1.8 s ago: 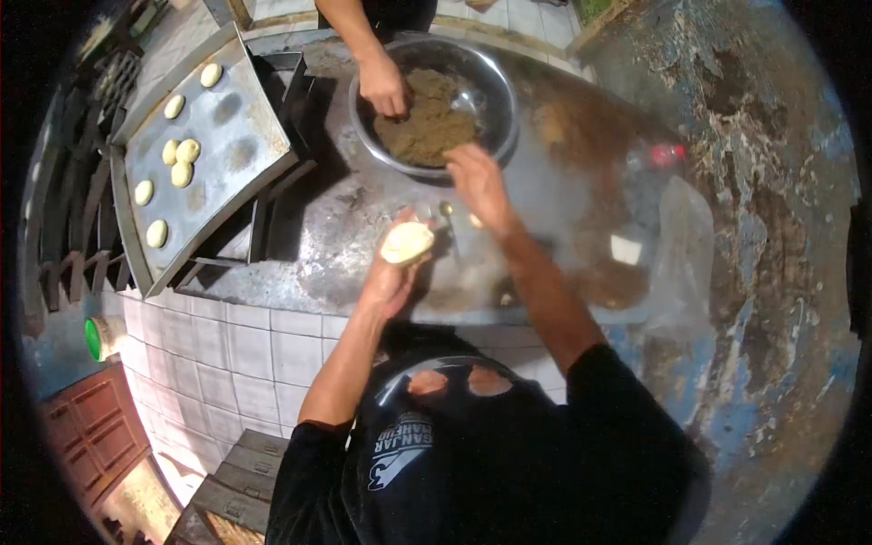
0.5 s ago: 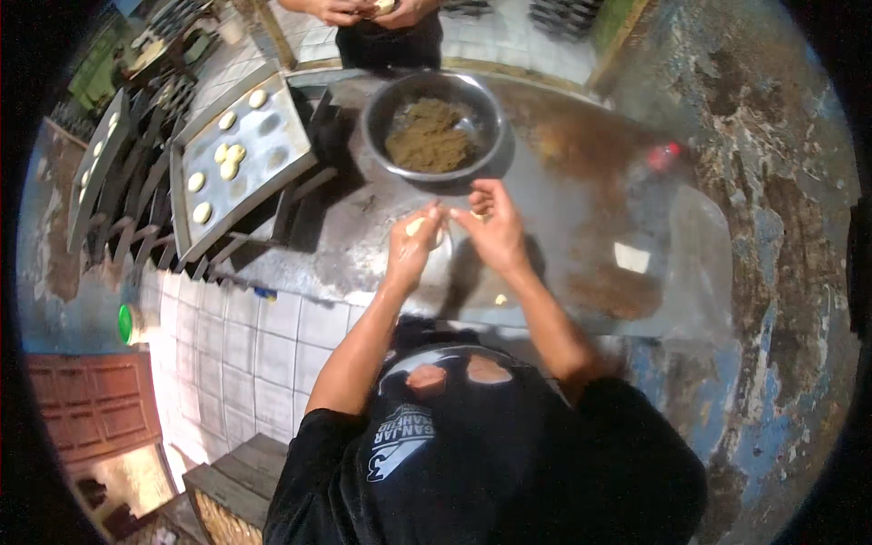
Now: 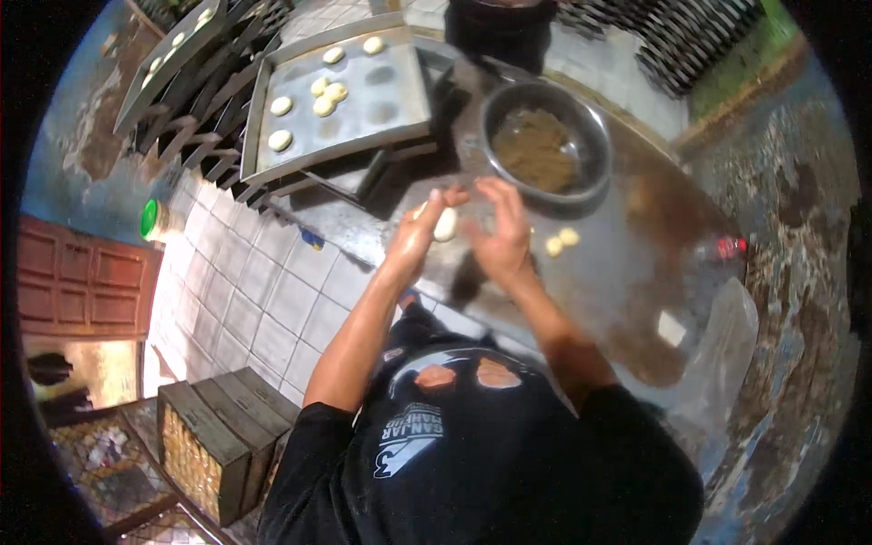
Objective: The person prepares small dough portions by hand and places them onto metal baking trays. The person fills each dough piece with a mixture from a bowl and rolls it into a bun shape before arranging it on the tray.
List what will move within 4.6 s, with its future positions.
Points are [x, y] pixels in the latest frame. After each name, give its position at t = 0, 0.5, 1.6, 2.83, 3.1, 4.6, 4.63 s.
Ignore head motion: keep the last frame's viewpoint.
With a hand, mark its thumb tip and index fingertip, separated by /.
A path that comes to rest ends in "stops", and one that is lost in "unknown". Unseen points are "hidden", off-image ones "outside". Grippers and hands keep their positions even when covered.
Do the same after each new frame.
pale dough piece: [443, 223] [385, 96] [375, 112] stops
pale dough piece: [335, 93] [335, 93] [459, 177] [511, 184] [521, 215] [329, 83] [335, 84]
left hand: [442, 195]/[461, 197] [331, 137]/[326, 124] [447, 168]/[463, 177] [523, 201]/[516, 175] [534, 231]/[526, 207] [292, 163]/[287, 147] [287, 172]/[283, 157]
right hand: [458, 212]/[464, 189] [376, 109]/[381, 97] [455, 184]/[459, 166] [543, 186]/[545, 179] [540, 228]/[549, 201] [329, 83]/[333, 68] [334, 87]/[338, 74]

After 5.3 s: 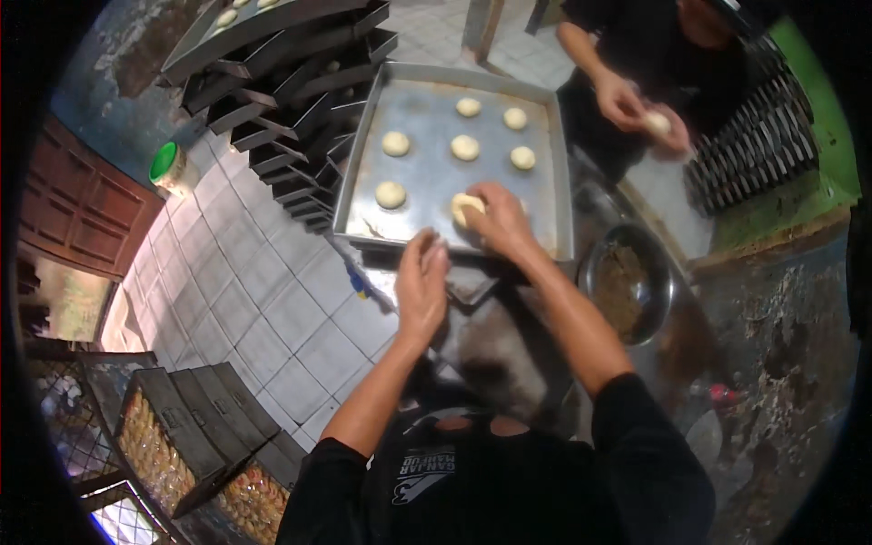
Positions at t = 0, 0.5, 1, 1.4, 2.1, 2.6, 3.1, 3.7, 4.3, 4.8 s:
metal baking tray: [458, 163] [458, 163] [458, 163] [458, 163] [458, 163] [458, 163] [458, 163] [458, 163] [431, 238] [408, 244]
pale dough piece: [510, 212] [510, 212] [510, 212] [510, 212] [510, 212] [510, 212] [510, 212] [487, 238] [469, 258] [441, 263]
pale dough piece: [465, 147] [465, 147] [465, 147] [465, 147] [465, 147] [465, 147] [465, 147] [465, 147] [432, 221] [408, 230]
pale dough piece: [467, 208] [584, 382] [572, 343] [585, 312] [596, 389] [532, 389] [451, 253] [440, 220] [421, 289] [393, 296]
left hand: [440, 250]/[438, 234] [585, 363]/[581, 373] [579, 358]/[581, 334] [598, 326]/[597, 300] [609, 395]/[611, 381] [561, 402]/[560, 370] [439, 267]/[428, 236] [335, 204]/[326, 194] [324, 319]/[325, 316] [303, 326]/[312, 330]
right hand: [471, 215]/[470, 199] [588, 391]/[590, 377] [616, 315]/[617, 308] [623, 313]/[619, 305] [611, 403]/[624, 393] [560, 419]/[562, 402] [447, 243]/[450, 236] [436, 205]/[435, 179] [584, 351]/[585, 345] [606, 345]/[609, 340]

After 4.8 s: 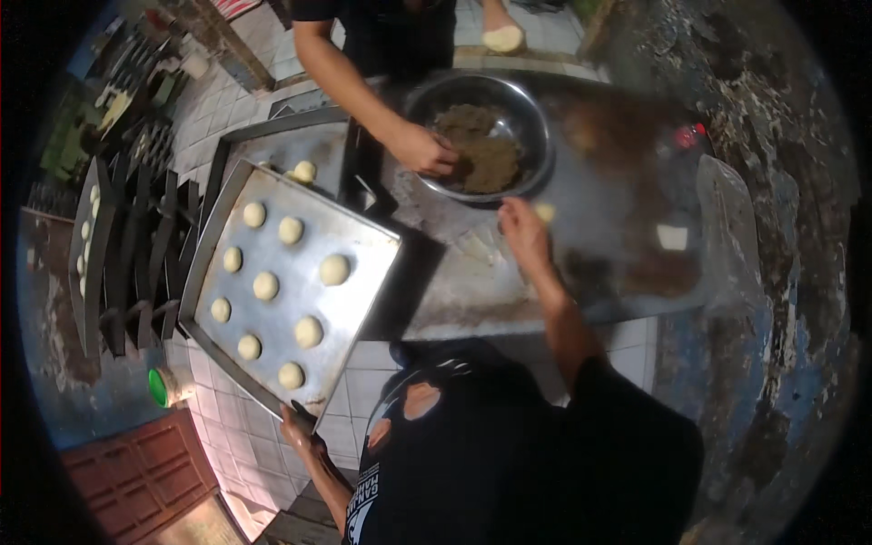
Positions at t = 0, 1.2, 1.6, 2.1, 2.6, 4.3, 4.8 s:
metal baking tray: [283, 289] [289, 298] [172, 306] [72, 252] [81, 240] stops
pale dough piece: [334, 270] [357, 257] [273, 256] [94, 231] [111, 224] hidden hidden
pale dough piece: [266, 285] [270, 294] [148, 299] [61, 245] [77, 230] hidden hidden
pale dough piece: [308, 331] [328, 325] [226, 351] [72, 280] [83, 268] hidden hidden
left hand: [281, 403]/[293, 399] [310, 404]/[313, 400] [209, 451]/[210, 440] [62, 345]/[64, 340] [95, 339]/[94, 326] unknown
right hand: [505, 211]/[506, 203] [332, 202]/[319, 181] [322, 240]/[301, 177] [89, 247]/[95, 204] [116, 156]/[133, 144] unknown

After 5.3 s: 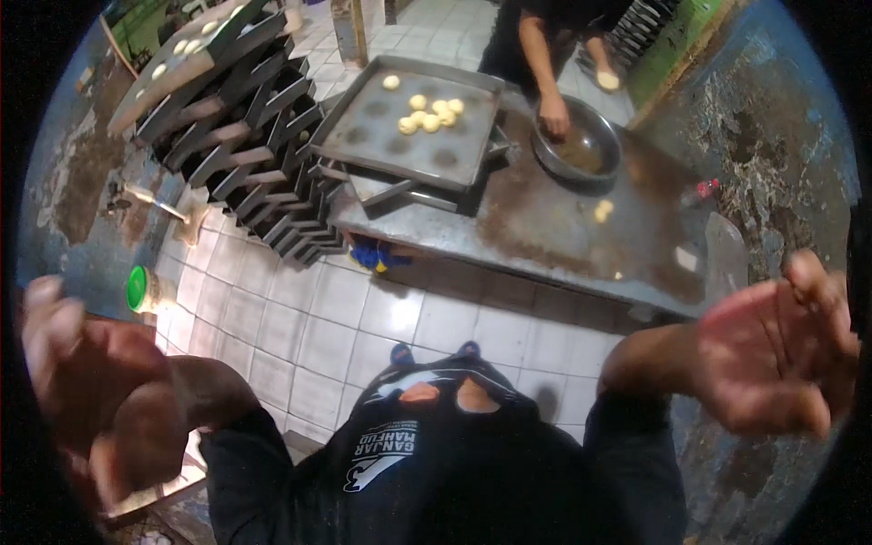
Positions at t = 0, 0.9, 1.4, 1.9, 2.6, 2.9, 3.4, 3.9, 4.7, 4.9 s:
pale dough piece: [455, 106] [455, 106] [455, 106] [455, 106] [458, 121] [499, 134] [584, 205] [548, 198] [563, 166] [575, 174]
left hand: [113, 393]/[64, 294] [303, 147]/[223, 7] unknown
right hand: [797, 416]/[826, 299] [469, 215]/[468, 198] [480, 199]/[482, 187] [488, 215]/[486, 206] [466, 116]/[467, 115] [506, 127]/[507, 123] [587, 201]/[582, 194] [580, 161]/[577, 156] [585, 162]/[579, 159] [590, 182]/[588, 161]

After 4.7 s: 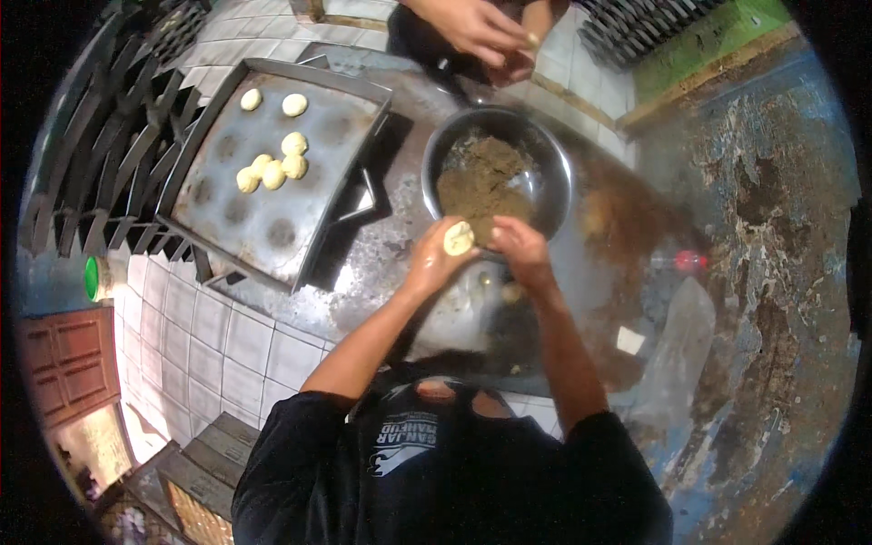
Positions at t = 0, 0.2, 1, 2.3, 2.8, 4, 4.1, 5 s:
pale dough piece: [459, 238] [472, 259] [434, 361] [197, 193] stops
pale dough piece: [294, 144] [294, 144] [294, 144] hidden [306, 216] [454, 245] [451, 233] [510, 323]
left hand: [475, 252]/[462, 220] [486, 269]/[473, 239] [454, 368]/[448, 327] [203, 362]/[207, 356] [275, 246]/[291, 233] [471, 261]/[452, 223] [470, 251]/[450, 215] [524, 319]/[513, 293]
right hand: [495, 239]/[492, 226] [484, 284]/[490, 251] [448, 369]/[443, 360] [204, 159]/[213, 160] [328, 204]/[338, 185] [491, 211]/[487, 199] [497, 216]/[495, 203] [517, 329]/[527, 312]

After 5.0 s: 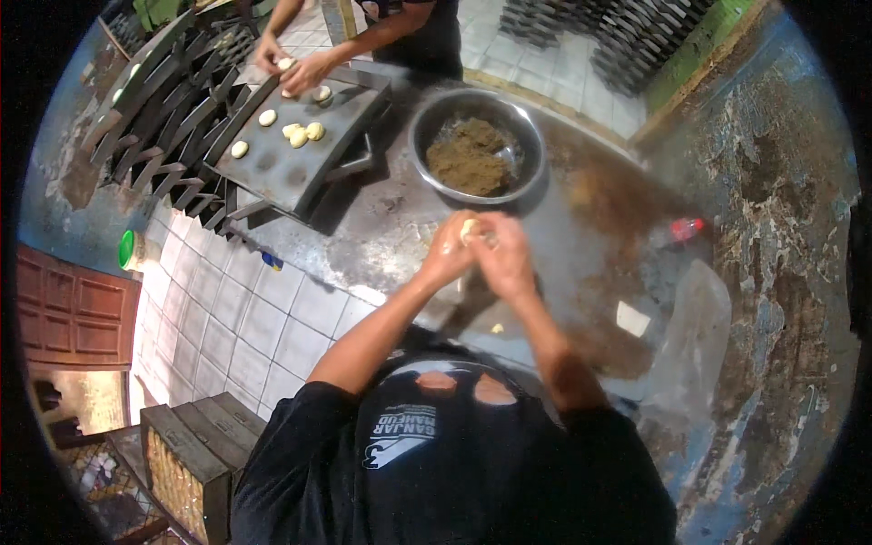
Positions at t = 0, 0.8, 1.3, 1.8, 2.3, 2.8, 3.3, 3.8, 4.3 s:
pale dough piece: [470, 230] [311, 232] [283, 186] [266, 158] stops
pale dough piece: [315, 131] [315, 131] [315, 131] [321, 135] [390, 233] [410, 249] [415, 184] [472, 186] [462, 245]
left hand: [489, 238]/[480, 216] [295, 208]/[325, 196] [234, 259]/[238, 253] [246, 222]/[255, 216] [384, 209]/[399, 220] [428, 254]/[429, 237] [434, 200]/[424, 176] [492, 209]/[482, 182] [475, 243]/[475, 221]
right hand: [477, 237]/[482, 215] [313, 216]/[313, 216] [274, 167]/[273, 148] [338, 128]/[339, 112] [395, 235]/[399, 225] [424, 234]/[417, 232] [471, 173]/[470, 168] [496, 190]/[514, 169] [478, 249]/[486, 228]

